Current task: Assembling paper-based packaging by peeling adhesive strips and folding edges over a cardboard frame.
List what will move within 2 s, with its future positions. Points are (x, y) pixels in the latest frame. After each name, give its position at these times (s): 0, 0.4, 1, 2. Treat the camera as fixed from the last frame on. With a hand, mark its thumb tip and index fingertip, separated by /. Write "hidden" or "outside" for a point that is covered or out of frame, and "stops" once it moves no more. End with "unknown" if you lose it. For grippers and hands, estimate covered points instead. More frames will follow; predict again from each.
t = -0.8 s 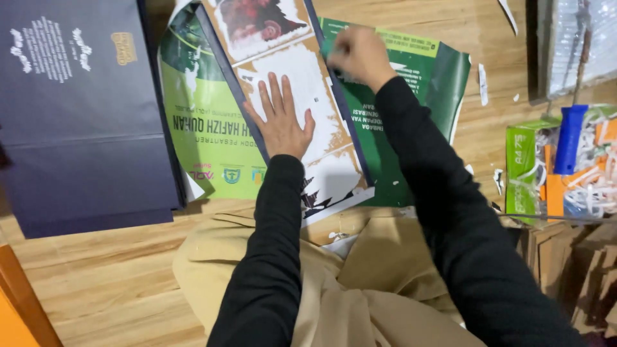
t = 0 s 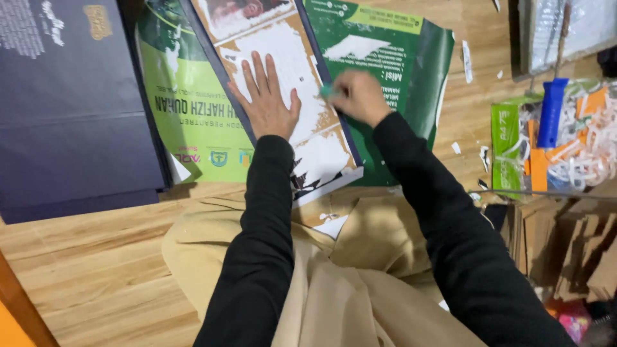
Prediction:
small teal scraper tool: (327, 92) (338, 122) (393, 134) (344, 115)
left hand: (290, 88)/(264, 53) (292, 88)/(266, 54) (344, 165)/(353, 142) (342, 165)/(350, 148)
right hand: (333, 93)/(339, 88) (345, 130)/(348, 124) (387, 145)/(397, 142) (351, 121)/(355, 113)

